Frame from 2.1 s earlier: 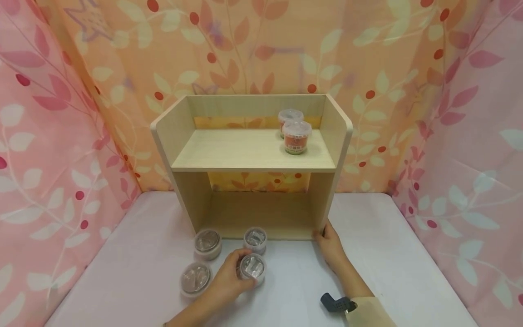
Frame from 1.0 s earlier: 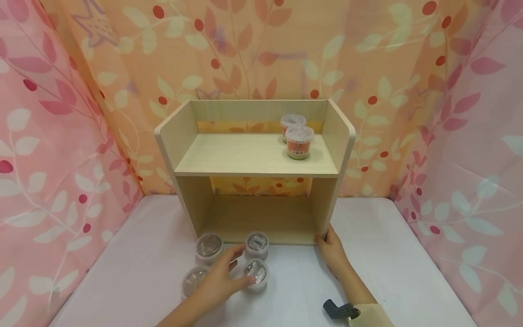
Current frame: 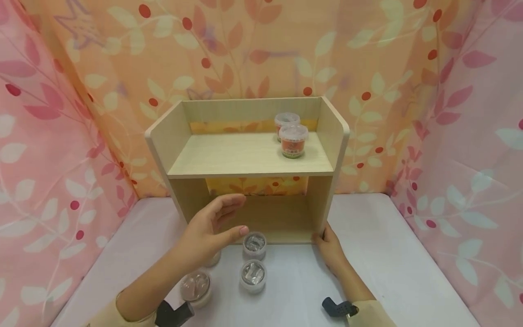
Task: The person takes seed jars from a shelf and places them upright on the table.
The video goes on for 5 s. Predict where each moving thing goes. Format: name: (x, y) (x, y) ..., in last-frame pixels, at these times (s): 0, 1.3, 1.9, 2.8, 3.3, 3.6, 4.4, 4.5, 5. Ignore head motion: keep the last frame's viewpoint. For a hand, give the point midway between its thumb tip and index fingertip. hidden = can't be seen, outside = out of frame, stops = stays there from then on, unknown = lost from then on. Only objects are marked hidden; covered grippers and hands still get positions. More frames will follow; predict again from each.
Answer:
clear seed jar with orange label: (293, 141) (293, 141) (292, 142) (293, 142) (296, 145) (296, 165) (282, 223) (284, 226) (288, 227)
left hand: (244, 215) (282, 117) (291, 132) (293, 136) (296, 138) (297, 160) (285, 221) (286, 224) (290, 227)

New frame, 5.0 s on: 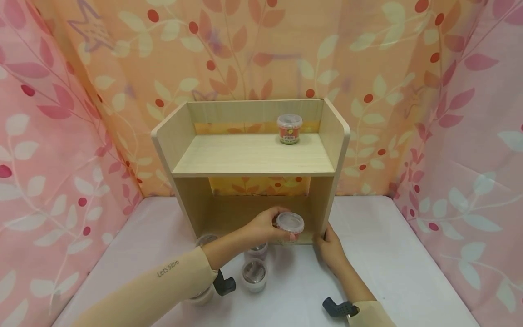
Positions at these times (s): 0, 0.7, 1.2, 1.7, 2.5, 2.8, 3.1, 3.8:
clear seed jar with orange label: (289, 227) (293, 242) (293, 247) stops
left hand: (292, 226) (295, 242) (293, 247) (292, 244) (303, 230) (299, 211) (293, 177) (284, 114)

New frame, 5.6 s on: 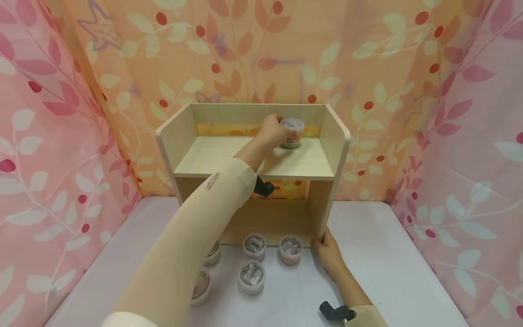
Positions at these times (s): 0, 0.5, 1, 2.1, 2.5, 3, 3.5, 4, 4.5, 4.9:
clear seed jar with orange label: (292, 133) (289, 128) (281, 125) (278, 146) (280, 164) (283, 188) (285, 214) (292, 240) (294, 255) (296, 264)
left hand: (290, 125) (288, 119) (281, 115) (276, 137) (277, 156) (281, 183) (283, 212) (290, 238) (293, 252) (298, 263)

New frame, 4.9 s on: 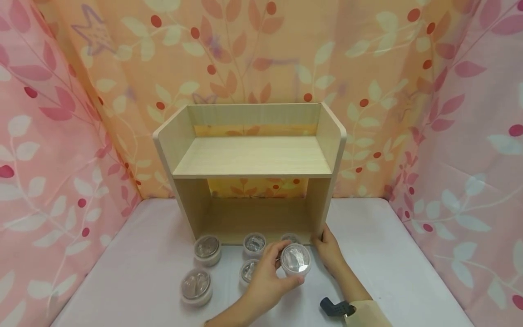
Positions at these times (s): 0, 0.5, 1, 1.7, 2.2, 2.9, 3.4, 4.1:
clear seed jar with orange label: (296, 262) (297, 270) (296, 273) stops
left hand: (297, 261) (298, 270) (298, 274) (298, 277) (296, 274) (298, 269) (304, 269) (291, 266)

